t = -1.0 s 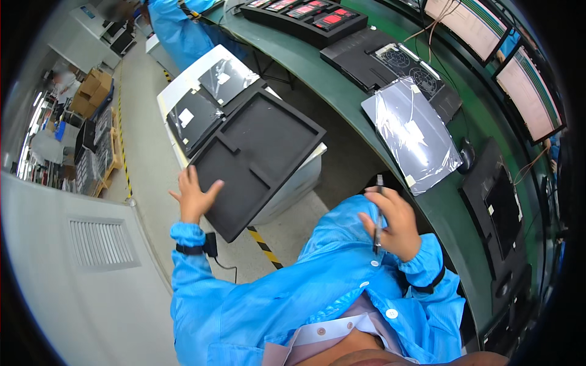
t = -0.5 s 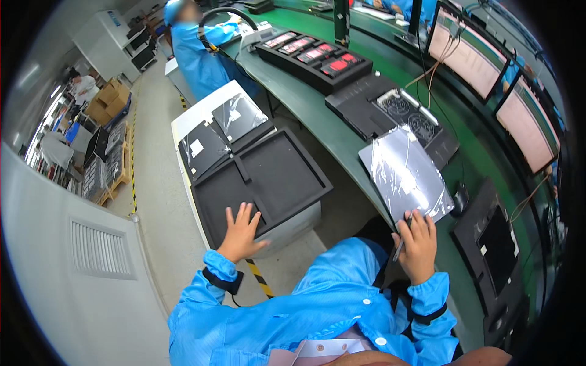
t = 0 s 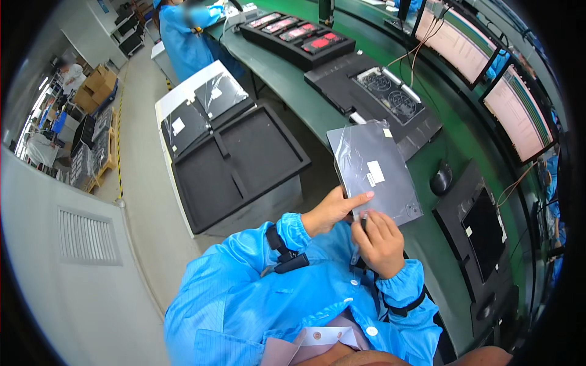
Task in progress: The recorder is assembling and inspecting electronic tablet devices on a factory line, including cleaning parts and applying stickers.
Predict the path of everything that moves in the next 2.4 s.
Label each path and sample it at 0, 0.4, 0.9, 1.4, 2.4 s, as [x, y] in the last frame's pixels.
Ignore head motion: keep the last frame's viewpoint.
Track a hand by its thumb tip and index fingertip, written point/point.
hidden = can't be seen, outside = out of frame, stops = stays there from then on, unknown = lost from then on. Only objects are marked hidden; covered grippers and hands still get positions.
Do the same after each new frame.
plastic-wrapped gray tablet: [374, 172] [272, 149] [272, 140] [278, 145] [278, 145]
black pen: [358, 242] [367, 250] [403, 228] [409, 190] [409, 190]
left hand: [370, 193]/[370, 191] [261, 167]/[266, 158] [274, 157]/[255, 133] [408, 187]/[419, 159] [399, 196]/[413, 178]
right hand: [361, 230]/[360, 219] [356, 240]/[363, 230] [404, 227]/[410, 216] [430, 179]/[448, 164] [429, 178]/[442, 168]

